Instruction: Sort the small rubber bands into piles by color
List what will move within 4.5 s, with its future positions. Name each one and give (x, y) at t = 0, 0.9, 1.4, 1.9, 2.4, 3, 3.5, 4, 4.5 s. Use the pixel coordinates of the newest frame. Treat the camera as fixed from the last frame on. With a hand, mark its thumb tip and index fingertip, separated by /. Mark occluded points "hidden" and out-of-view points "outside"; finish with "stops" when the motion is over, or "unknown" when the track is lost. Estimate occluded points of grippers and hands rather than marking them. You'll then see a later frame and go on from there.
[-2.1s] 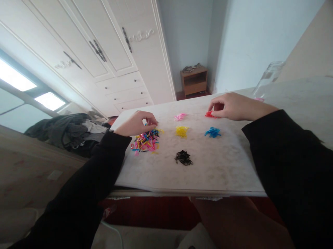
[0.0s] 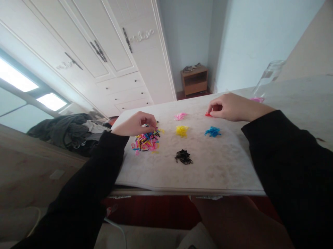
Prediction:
black rubber band: hidden (173, 126) (172, 124) (170, 120) (173, 121) (175, 126) (176, 130) (178, 140) hidden
yellow rubber band: hidden hidden (175, 127) (183, 125) hidden hidden hidden hidden hidden
left hand: (157, 129)/(155, 129) (174, 131)/(169, 123) (176, 130)/(169, 123) (176, 124)/(168, 120) (177, 125)/(170, 121) (178, 130)/(173, 122) (179, 133)/(175, 122) (178, 143)/(178, 141) (182, 149)/(186, 147)
right hand: (209, 115)/(208, 115) (176, 130)/(174, 129) (176, 130)/(178, 132) (187, 125)/(188, 129) (186, 127)/(186, 129) (177, 126)/(175, 127) (177, 129)/(177, 131) (184, 113)/(184, 117) (183, 115)/(184, 118)

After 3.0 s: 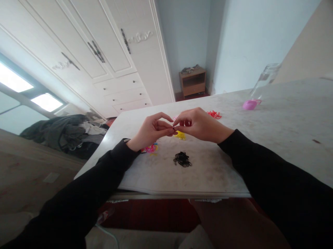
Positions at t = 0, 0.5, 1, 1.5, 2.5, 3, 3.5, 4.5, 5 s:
black rubber band: (173, 128) (175, 132) (176, 142) hidden hidden hidden hidden hidden hidden
left hand: (177, 132)/(172, 124) (177, 135)/(173, 124) (177, 145)/(177, 143) (180, 151)/(185, 149) (168, 127)/(177, 122) (164, 124)/(171, 117) (155, 117)/(158, 115) (156, 121)/(158, 121) (157, 135)/(157, 136)
right hand: (176, 128)/(173, 129) (176, 131)/(176, 133) (182, 115)/(182, 119) (182, 117)/(183, 120) (179, 123)/(176, 126) (182, 122)/(179, 123) unknown

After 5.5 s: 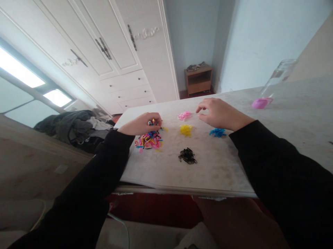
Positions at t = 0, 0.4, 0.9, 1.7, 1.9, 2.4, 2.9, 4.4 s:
black rubber band: hidden hidden hidden (168, 120) (172, 122) (175, 124) (175, 125) (184, 149)
left hand: (161, 128)/(159, 129) (161, 132)/(162, 131) (161, 129)/(164, 128) (168, 121)/(166, 115) (174, 125)/(170, 116) (176, 128)/(172, 119) (175, 127)/(172, 121) (181, 134)/(176, 126)
right hand: (199, 114)/(196, 114) (199, 115)/(196, 115) (199, 115)/(196, 115) (191, 118)/(188, 120) (181, 124)/(179, 127) (191, 122)/(194, 124) unknown

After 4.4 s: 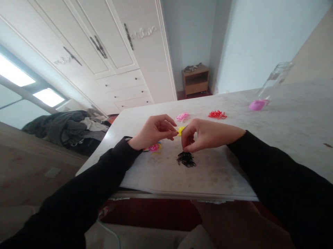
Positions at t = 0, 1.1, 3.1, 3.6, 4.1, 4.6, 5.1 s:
yellow rubber band: (178, 132) (182, 126) hidden hidden hidden hidden hidden
left hand: (179, 136)/(175, 128) (176, 130)/(171, 124) unknown
right hand: (188, 150)/(186, 152) (186, 125)/(183, 128) (189, 124)/(187, 127) (189, 124)/(187, 128) (189, 124)/(187, 127) (177, 131)/(181, 133) (184, 115)/(189, 118)

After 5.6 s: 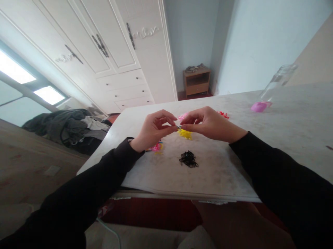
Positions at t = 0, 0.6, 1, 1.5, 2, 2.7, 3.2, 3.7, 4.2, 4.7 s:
blue rubber band: (179, 127) (180, 127) (181, 128) (201, 118) (221, 132) hidden hidden hidden hidden hidden
black rubber band: (179, 128) (179, 129) (180, 129) (179, 130) (180, 135) (185, 152) hidden hidden hidden hidden
yellow rubber band: hidden hidden hidden (178, 133) (181, 137) (184, 155) (178, 130) (186, 131) hidden hidden
left hand: (179, 129)/(174, 122) (180, 131)/(175, 124) (179, 129)/(174, 123) (178, 130)/(173, 123) (180, 137)/(175, 128) (184, 154)/(187, 146) (178, 129)/(171, 124) (187, 130)/(182, 125) (163, 123)/(163, 123) (161, 130)/(161, 130)
right hand: (178, 129)/(180, 130) (183, 127)/(184, 130) (185, 128)/(187, 132) (201, 120)/(206, 122) (219, 134)/(226, 132) (213, 122)/(219, 122) (213, 122)/(217, 122) (211, 122)/(216, 122) (214, 118)/(218, 119) (214, 118)/(219, 119)

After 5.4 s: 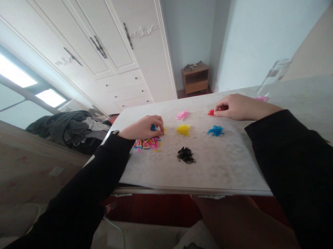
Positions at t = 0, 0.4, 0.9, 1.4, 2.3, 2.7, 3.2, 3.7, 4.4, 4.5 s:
left hand: (164, 134)/(162, 135) (163, 134)/(161, 135) (164, 130)/(162, 132) (174, 130)/(171, 130) (181, 134)/(175, 132) (180, 132)/(175, 131) (178, 129)/(172, 128) (178, 130)/(173, 129) (179, 133)/(175, 130) (179, 133)/(175, 131)
right hand: (213, 116)/(218, 118) (212, 117)/(217, 118) (215, 115)/(218, 118) (211, 113)/(212, 116) (182, 132)/(182, 135) (184, 133)/(184, 134) (212, 125)/(221, 125) (216, 130)/(226, 128) (181, 131)/(184, 130) (181, 132)/(182, 131)

